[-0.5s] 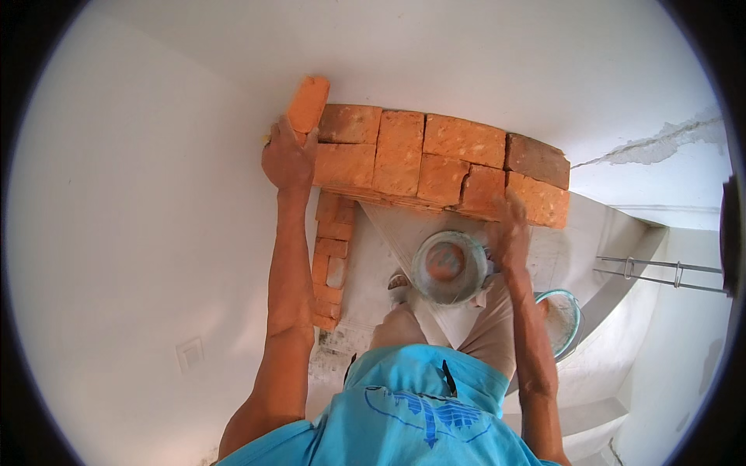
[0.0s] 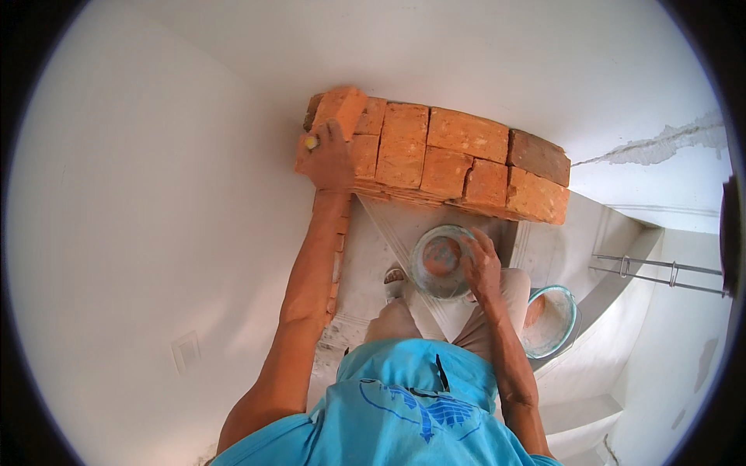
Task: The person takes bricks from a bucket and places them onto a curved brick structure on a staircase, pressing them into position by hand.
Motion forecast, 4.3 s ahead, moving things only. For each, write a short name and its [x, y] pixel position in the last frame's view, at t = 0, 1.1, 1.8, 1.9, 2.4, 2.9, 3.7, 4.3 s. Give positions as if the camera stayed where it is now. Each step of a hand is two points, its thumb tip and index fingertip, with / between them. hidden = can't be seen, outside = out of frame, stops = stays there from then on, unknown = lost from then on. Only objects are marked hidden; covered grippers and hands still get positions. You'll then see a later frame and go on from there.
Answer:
cracked orange brick: [333, 120] [345, 134] [335, 125] [335, 123] [330, 124] [322, 124] stops
left hand: [348, 144]/[330, 125] [362, 177]/[316, 147] [348, 158]/[305, 134] [348, 158]/[305, 134] [345, 154]/[303, 134] [330, 158]/[292, 152] [284, 159]/[292, 157] [337, 137]/[294, 130]
right hand: [467, 259]/[464, 238] [375, 133]/[388, 110] [357, 117]/[364, 93] [357, 116]/[364, 93] [348, 117]/[361, 93] [356, 119]/[369, 98] [448, 280]/[447, 271] [460, 287]/[466, 270]

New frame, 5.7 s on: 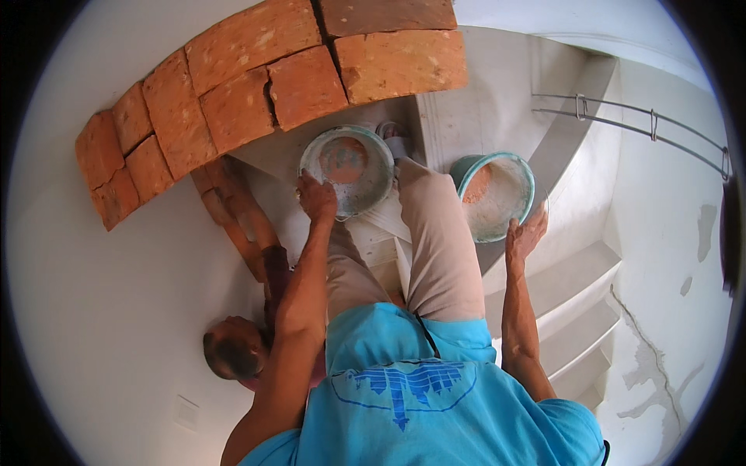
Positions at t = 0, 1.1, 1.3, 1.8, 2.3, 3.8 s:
grey-green bucket: [346, 170] [344, 172] [334, 194] [251, 245] [178, 342] [337, 341]
green bucket with wire handle: [492, 196] [505, 185] [536, 190] [405, 268] [222, 281] [325, 355]
left hand: [330, 182]/[303, 170] [317, 180]/[313, 181] [301, 210]/[293, 206] [224, 296]/[220, 271] [185, 373]/[179, 346] [335, 360]/[332, 360]
right hand: [518, 221]/[539, 201] [509, 224]/[503, 222] [539, 237]/[538, 225] [522, 243]/[497, 195] [300, 248]/[280, 212] [232, 295]/[224, 286]

